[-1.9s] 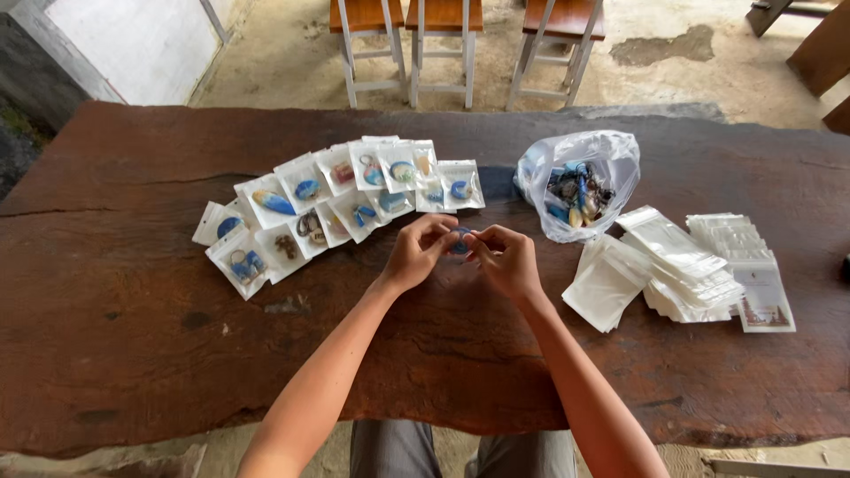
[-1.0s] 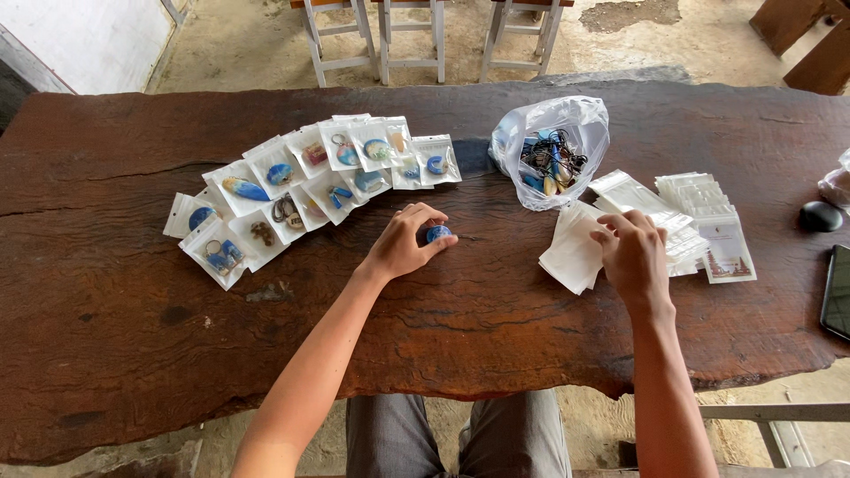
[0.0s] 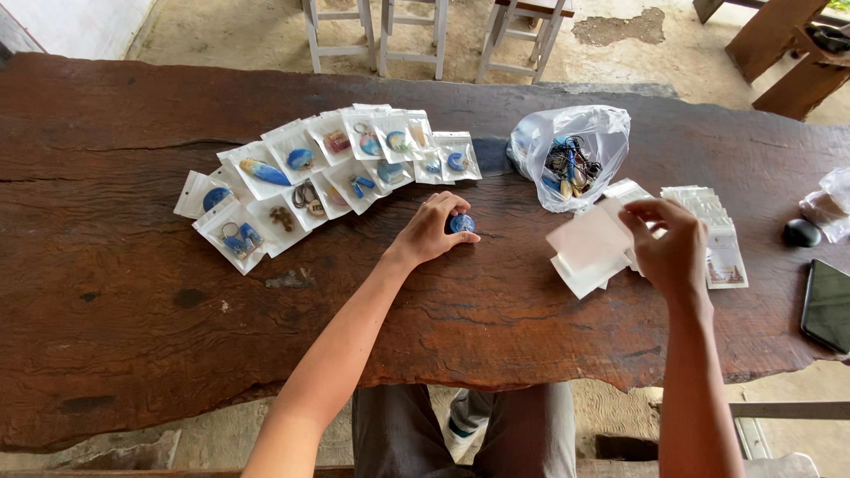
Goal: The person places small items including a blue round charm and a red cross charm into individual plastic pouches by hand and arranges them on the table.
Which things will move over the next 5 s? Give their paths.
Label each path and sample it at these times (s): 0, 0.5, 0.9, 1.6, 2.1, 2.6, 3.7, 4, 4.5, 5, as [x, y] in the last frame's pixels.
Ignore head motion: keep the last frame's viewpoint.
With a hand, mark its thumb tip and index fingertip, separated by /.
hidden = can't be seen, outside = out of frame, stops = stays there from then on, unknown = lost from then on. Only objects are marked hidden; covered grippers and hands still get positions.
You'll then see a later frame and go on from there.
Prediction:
dark blue round charm: [461, 224] [470, 222] [481, 219] stops
white plastic pouch: [591, 235] [477, 179] [475, 196] [468, 176] [462, 169] [503, 173] [485, 169] [485, 173] [464, 174] [478, 189]
left hand: [477, 241]/[467, 213] [479, 236]/[467, 214] [503, 224]/[470, 195] [490, 222]/[450, 165] [483, 197]/[471, 195] [484, 200]/[474, 196] [469, 195]/[460, 207] [464, 202]/[453, 212] [461, 203]/[454, 214] [484, 214]/[473, 159]
right hand: [626, 214]/[624, 210] [503, 177]/[508, 169] [489, 175]/[487, 175] [490, 175]/[486, 177] [477, 183]/[474, 185] [474, 204]/[474, 205] [473, 207]/[481, 212] [468, 213]/[479, 219] [485, 199]/[485, 207] [481, 193]/[466, 196]

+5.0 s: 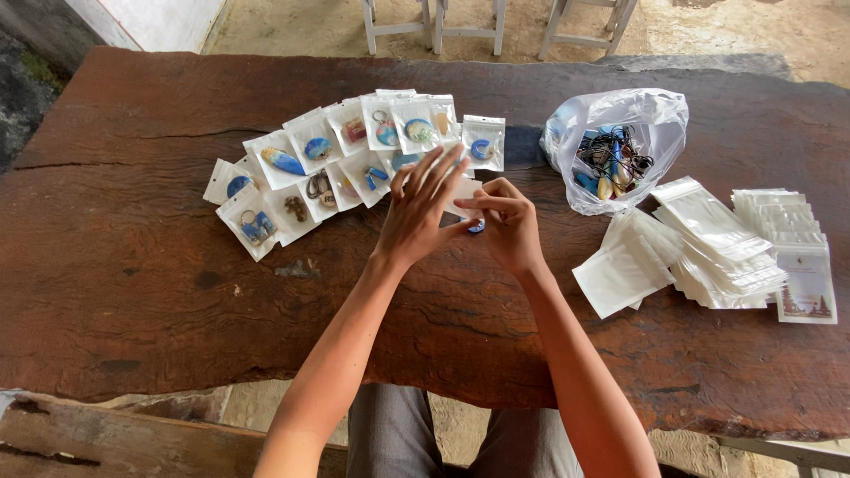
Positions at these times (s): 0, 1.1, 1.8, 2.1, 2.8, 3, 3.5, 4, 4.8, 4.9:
dark blue round charm: [475, 226] [479, 212] [489, 184] [475, 193] [464, 214] [462, 223] [471, 202] [468, 195] stops
white plastic pouch: [461, 197] [440, 187] [455, 199] [455, 201] [460, 214] [464, 222] [461, 199] stops
left hand: [482, 220]/[467, 160] [460, 205]/[430, 157] [482, 224]/[454, 173] [479, 223]/[455, 176] [478, 241]/[472, 185] [480, 250]/[479, 190] [464, 201]/[453, 185] [460, 189]/[444, 185] [465, 192]/[448, 189] [465, 193]/[448, 188]
right hand: [477, 197]/[458, 201] [466, 219]/[471, 206] [503, 179]/[504, 171] [483, 192]/[488, 180] [475, 215]/[482, 180] [477, 221]/[470, 201] [487, 203]/[504, 193] [488, 198]/[498, 197] [475, 217]/[482, 202] [477, 216]/[478, 195]

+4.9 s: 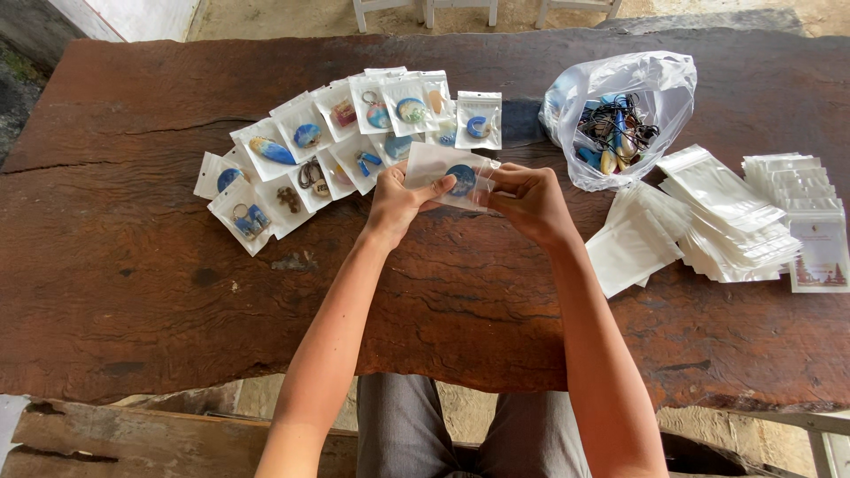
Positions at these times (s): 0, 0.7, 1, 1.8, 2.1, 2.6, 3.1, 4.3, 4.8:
dark blue round charm: [460, 179] [457, 176] [458, 179] [450, 171] [449, 170] [447, 169] [474, 198] [471, 210] [470, 204]
white plastic pouch: [452, 175] [452, 176] [452, 179] [452, 172] [453, 170] [454, 168] [474, 193] [469, 209] [470, 200]
left hand: [460, 174]/[443, 170] [458, 169]/[447, 170] [457, 176]/[446, 177] [461, 178]/[448, 170] [438, 158]/[441, 171] [435, 153]/[440, 162] [464, 177]/[467, 190] [465, 172]/[464, 185] [464, 163]/[461, 173]
right hand: [473, 198]/[474, 176] [471, 189]/[468, 174] [473, 192]/[468, 168] [480, 193]/[469, 181] [489, 193]/[467, 181] [499, 170]/[480, 161] [496, 162]/[512, 141] [468, 182]/[473, 192] [479, 172]/[493, 199]

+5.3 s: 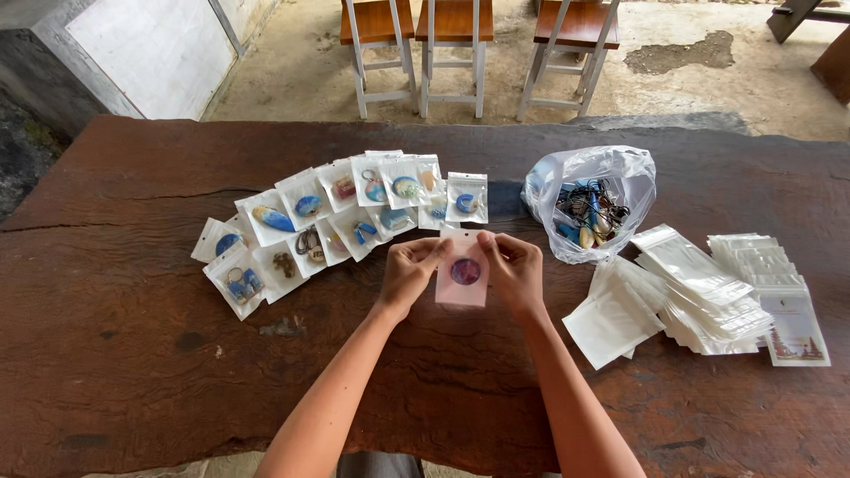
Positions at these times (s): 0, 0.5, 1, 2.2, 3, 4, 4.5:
dark blue round charm: [465, 271] [452, 238] [461, 194] [444, 191] stops
white plastic pouch: [464, 268] [448, 234] [460, 189] [444, 189] stops
left hand: [454, 236]/[458, 243] [442, 233]/[441, 238] [449, 241]/[441, 263] [444, 241]/[443, 264] [441, 243]/[442, 265] [473, 280]/[465, 253] [458, 263]/[460, 257]
right hand: [477, 233]/[483, 270] [454, 251]/[459, 231] [463, 203]/[465, 198] [589, 195]/[587, 203] [557, 197]/[567, 196] [452, 259]/[460, 231] [482, 252]/[470, 245]

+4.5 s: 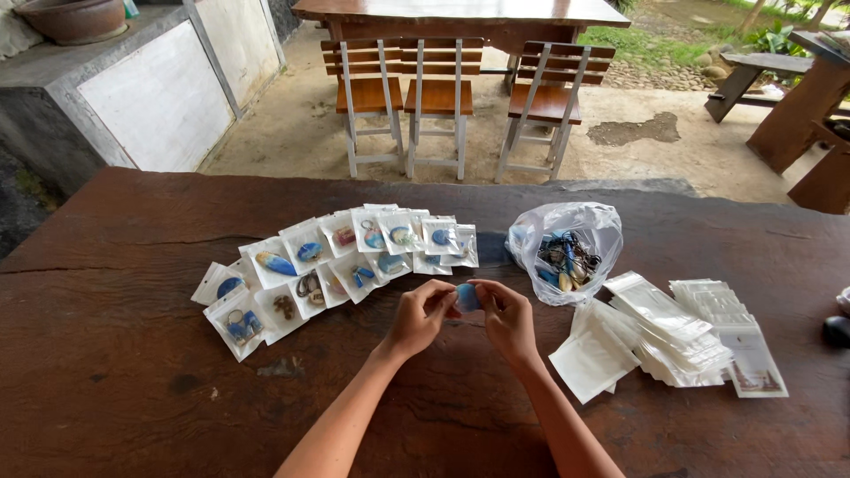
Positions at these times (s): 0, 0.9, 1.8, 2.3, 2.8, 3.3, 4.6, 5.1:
light blue round charm: [467, 297] [465, 293] [455, 293] [455, 292] [422, 271] [438, 277] hidden [447, 315]
white plastic pouch: [594, 361] [594, 361] [583, 360] [584, 345] [465, 317] [450, 318] [437, 296] [434, 294]
left hand: [458, 297]/[460, 292] [460, 292]/[463, 298] [450, 289]/[450, 288] [449, 289]/[451, 289] [417, 276]/[433, 275] [438, 281]/[439, 259] [461, 298]/[454, 319] [461, 304]/[451, 322]
right hand: [480, 288]/[469, 281] [468, 299]/[466, 292] [596, 355]/[617, 334] [610, 337]/[614, 325] [490, 293]/[483, 286] [467, 302]/[467, 292] [465, 308]/[463, 306] [466, 319]/[467, 328]

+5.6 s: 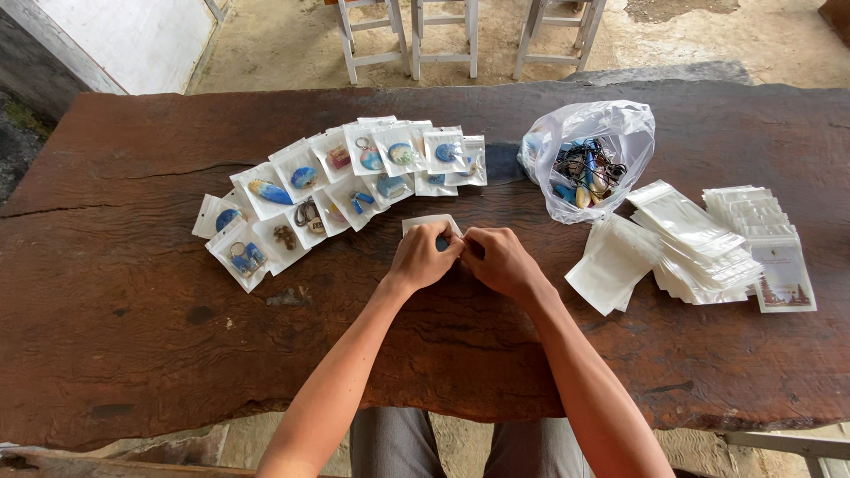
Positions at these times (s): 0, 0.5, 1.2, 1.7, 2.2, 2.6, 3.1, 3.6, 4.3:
light blue round charm: [442, 243] [441, 242] [434, 236] [428, 230] [448, 236] [467, 267] [467, 267] [467, 267] [475, 246]
white plastic pouch: [428, 224] [440, 217] [439, 215] [451, 232] [463, 228] [462, 208] [452, 227] [455, 239] [422, 208]
left hand: [463, 241]/[452, 250] [456, 240]/[447, 251] [462, 232]/[464, 250] [471, 250]/[433, 227] [463, 234]/[461, 225] [486, 271]/[476, 231] [476, 245]/[460, 197] [474, 253]/[467, 204] [447, 222]/[422, 182]
right hand: [464, 251]/[475, 256] [468, 247]/[479, 250] [470, 239]/[464, 245] [463, 233]/[459, 239] [476, 224]/[471, 231] [495, 207]/[483, 212] [465, 222]/[457, 238] [485, 211]/[450, 223] [471, 252]/[464, 230]

